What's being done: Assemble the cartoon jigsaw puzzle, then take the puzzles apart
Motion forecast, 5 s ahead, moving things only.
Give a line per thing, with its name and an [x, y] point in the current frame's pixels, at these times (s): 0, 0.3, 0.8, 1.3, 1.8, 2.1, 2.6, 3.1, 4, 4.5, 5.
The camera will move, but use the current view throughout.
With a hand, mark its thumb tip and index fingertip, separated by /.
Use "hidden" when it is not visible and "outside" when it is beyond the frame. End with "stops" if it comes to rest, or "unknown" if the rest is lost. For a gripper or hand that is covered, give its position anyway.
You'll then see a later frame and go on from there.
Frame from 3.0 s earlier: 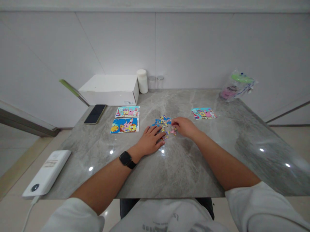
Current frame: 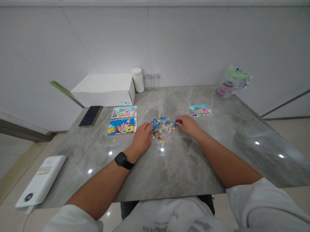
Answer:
pile of blue and yellow jigsaw pieces: [163, 126] [163, 126] [163, 127] [162, 125] [165, 119] [166, 120] [160, 112] [156, 106] [153, 108] stops
turquoise and pink cartoon jigsaw puzzle: [201, 111] [201, 111] [201, 111] [201, 111] [201, 111] [201, 111] [201, 111] [201, 111] [201, 111] [191, 115] [156, 136]
left hand: [151, 132]/[156, 125] [154, 132]/[157, 125] [161, 141]/[157, 124] [166, 142]/[157, 120] [172, 127]/[163, 111] [172, 126]/[165, 112] [164, 118]/[161, 108] [160, 111]/[159, 103] [152, 115]/[142, 100] [141, 123]/[138, 112] [147, 130]/[148, 124]
right hand: [177, 123]/[176, 122] [174, 120]/[174, 120] [170, 125]/[166, 123] [164, 134]/[163, 118] [169, 107]/[165, 105] [171, 108]/[166, 107] [161, 101]/[158, 101] unknown

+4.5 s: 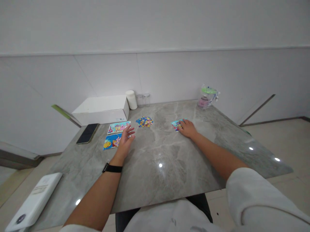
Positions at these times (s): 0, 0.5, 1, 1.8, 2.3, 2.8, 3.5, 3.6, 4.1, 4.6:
turquoise and pink cartoon jigsaw puzzle: [178, 126] [148, 147] [151, 147] [155, 148] [155, 149] [154, 150] stops
left hand: [134, 135]/[131, 126] [139, 141]/[140, 136] [144, 147]/[143, 140] [148, 147]/[146, 141] [148, 145]/[148, 143] [149, 145]/[151, 142] [147, 138]/[149, 139] [148, 137]/[150, 137] [152, 137]/[151, 137] [154, 150]/[152, 144]
right hand: [178, 127]/[179, 122] [149, 149]/[149, 142] [156, 145]/[153, 139] [159, 143]/[158, 139] [160, 142]/[157, 140] [158, 142]/[158, 142] [158, 137]/[156, 138] [158, 137]/[156, 137] [160, 135]/[159, 134] [163, 146]/[161, 143]

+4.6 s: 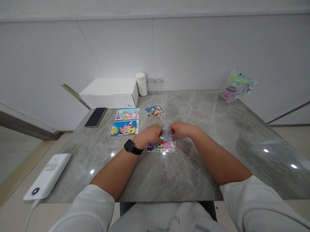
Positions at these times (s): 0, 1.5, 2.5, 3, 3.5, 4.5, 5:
left hand: [163, 143]/[161, 135] [162, 133]/[162, 131] [149, 138]/[152, 138] [149, 138]/[151, 137] [155, 131]/[155, 132] [161, 128]/[158, 131] [161, 126]/[159, 128]
right hand: [174, 139]/[171, 136] [172, 141]/[168, 139] [162, 139]/[159, 136] [162, 139]/[159, 138] [162, 133]/[161, 134] [162, 126]/[161, 125] [165, 124]/[163, 123]

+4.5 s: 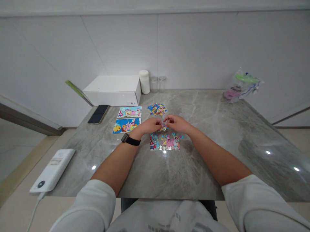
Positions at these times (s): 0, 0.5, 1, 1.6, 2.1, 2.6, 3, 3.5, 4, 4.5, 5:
left hand: [164, 126]/[160, 129] [163, 124]/[161, 126] [163, 127]/[163, 127] [156, 128]/[156, 125] [151, 136]/[152, 135] [151, 134]/[154, 134] [153, 129]/[155, 128] [151, 133]/[152, 129] [154, 129]/[152, 130] [157, 143]/[158, 140] [157, 137]/[159, 136]
right hand: [164, 125]/[163, 123] [167, 122]/[166, 122] [166, 124]/[167, 126] [167, 126]/[166, 125] [158, 140]/[157, 136] [160, 134]/[158, 133] [162, 128]/[159, 127] [162, 130]/[160, 128] [166, 135]/[164, 133] [168, 131]/[167, 130] [171, 143]/[170, 139]

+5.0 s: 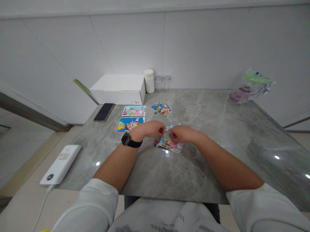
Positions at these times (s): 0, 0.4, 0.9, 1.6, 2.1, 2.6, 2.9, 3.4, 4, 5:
turquoise and pink cartoon jigsaw puzzle: [170, 143] [169, 143] [170, 146] [170, 146] [172, 146] [176, 143] [179, 144] [177, 142] [177, 143] [179, 140]
left hand: [160, 137]/[162, 136] [160, 135]/[162, 132] [157, 140]/[158, 138] [154, 141]/[155, 136] [157, 133]/[160, 131] [168, 148]/[171, 139] [172, 150]/[176, 139] [171, 148]/[173, 140] [171, 149]/[173, 140] [176, 147]/[174, 139]
right hand: [175, 143]/[173, 139] [175, 142]/[173, 140] [164, 141]/[163, 136] [166, 140]/[163, 138] [167, 139]/[164, 139] [177, 128]/[175, 126] [184, 143]/[183, 138] [181, 144]/[182, 138] [182, 142]/[181, 139] [182, 133]/[183, 129]

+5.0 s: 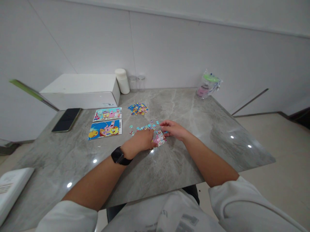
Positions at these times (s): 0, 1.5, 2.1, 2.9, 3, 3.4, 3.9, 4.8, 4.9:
left hand: [156, 144]/[153, 137] [157, 125]/[156, 126] [156, 127]/[155, 127] [154, 128]/[153, 124] [152, 127]/[151, 123] [154, 135]/[155, 134] [154, 130]/[155, 130] [155, 131]/[156, 133] [156, 132]/[157, 132]
right hand: [160, 129]/[160, 126] [158, 128]/[158, 124] [161, 127]/[158, 123] [161, 127]/[158, 124] [161, 127]/[159, 125] [163, 137]/[161, 135] [164, 138]/[162, 136] [162, 130]/[161, 130] [162, 129]/[161, 130]

